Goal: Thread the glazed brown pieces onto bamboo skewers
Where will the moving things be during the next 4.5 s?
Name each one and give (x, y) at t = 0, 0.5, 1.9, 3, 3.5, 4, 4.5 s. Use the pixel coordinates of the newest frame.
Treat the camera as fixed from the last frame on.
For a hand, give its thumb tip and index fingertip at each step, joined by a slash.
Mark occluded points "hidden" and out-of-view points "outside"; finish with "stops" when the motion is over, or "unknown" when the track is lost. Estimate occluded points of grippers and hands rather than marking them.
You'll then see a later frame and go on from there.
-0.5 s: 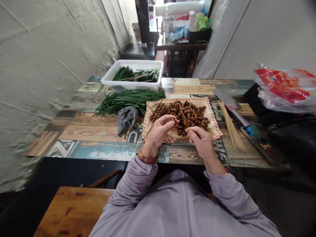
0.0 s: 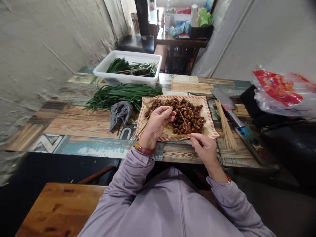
bamboo skewer: (188, 131) (182, 132) (181, 132) (181, 131) stops
right hand: (192, 139)/(188, 136) (189, 141)/(185, 139) (187, 140)/(183, 139) (186, 139)/(181, 137) (186, 137)/(182, 136) (184, 138)/(181, 137) (183, 137)/(179, 136)

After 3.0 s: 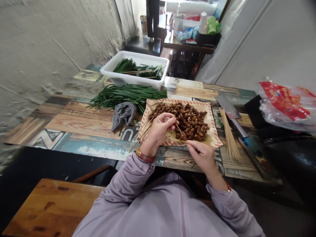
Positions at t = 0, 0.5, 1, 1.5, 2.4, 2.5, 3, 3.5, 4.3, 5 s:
bamboo skewer: (184, 137) (184, 137) (183, 136) (182, 135) (182, 136) (182, 136) (180, 135) (180, 135) (178, 134) (177, 132)
right hand: (189, 145)/(184, 144) (189, 144)/(185, 142) (188, 145)/(184, 143) (186, 143)/(182, 142) (186, 144)/(182, 143) (186, 144)/(182, 142) (185, 144)/(181, 142) (184, 143)/(180, 141) (182, 142)/(178, 140) (181, 139)/(177, 138)

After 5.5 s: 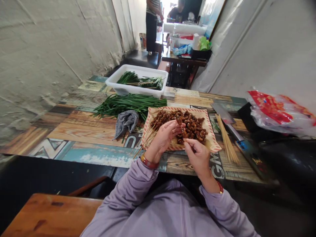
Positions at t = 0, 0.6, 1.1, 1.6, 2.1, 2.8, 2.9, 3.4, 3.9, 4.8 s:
bamboo skewer: (183, 136) (180, 136) (180, 135) (181, 135) (178, 137) (179, 138) (179, 138) (180, 136) (195, 137) (198, 139)
glazed brown piece: (179, 122) (178, 126) (178, 127) (180, 128) (170, 122) (171, 122) (172, 122) (175, 123) hidden hidden
left hand: (177, 123)/(180, 123) (177, 124)/(178, 120) (178, 123)/(180, 123) (175, 121)/(177, 119) (167, 117)/(171, 118) (168, 117)/(172, 118) (169, 117)/(173, 119) (173, 119)/(178, 119) (173, 121)/(173, 120) (187, 130)/(187, 128)
right hand: (186, 142)/(183, 141) (183, 139)/(179, 137) (183, 138)/(179, 139) (184, 139)/(181, 139) (182, 143)/(179, 144) (183, 142)/(180, 145) (183, 142)/(180, 145) (183, 140)/(180, 142) (198, 141)/(195, 141) (202, 141)/(198, 142)

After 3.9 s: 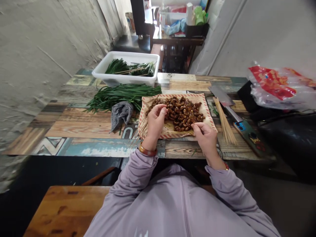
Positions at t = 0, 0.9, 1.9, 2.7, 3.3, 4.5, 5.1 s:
bamboo skewer: (190, 124) (193, 125) (185, 127) (183, 128) (183, 127) (180, 128) (181, 129)
glazed brown piece: hidden (181, 115) (174, 110) (171, 111) (172, 112) (167, 112) (167, 111)
left hand: (166, 109)/(167, 108) (182, 118)/(182, 115) (173, 111)/(172, 112) (171, 109)/(168, 113) (170, 108)/(172, 106) (164, 106)/(169, 107) (166, 109)/(168, 107)
right hand: (194, 127)/(191, 128) (197, 127)/(194, 128) (189, 132)/(186, 133) (188, 133)/(185, 135) stops

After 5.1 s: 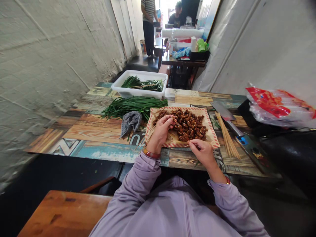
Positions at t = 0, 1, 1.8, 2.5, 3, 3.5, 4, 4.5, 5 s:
left hand: (174, 119)/(175, 117) (173, 119)/(173, 116) (172, 118)/(172, 115) (174, 116)/(173, 112) (171, 115)/(171, 113) stops

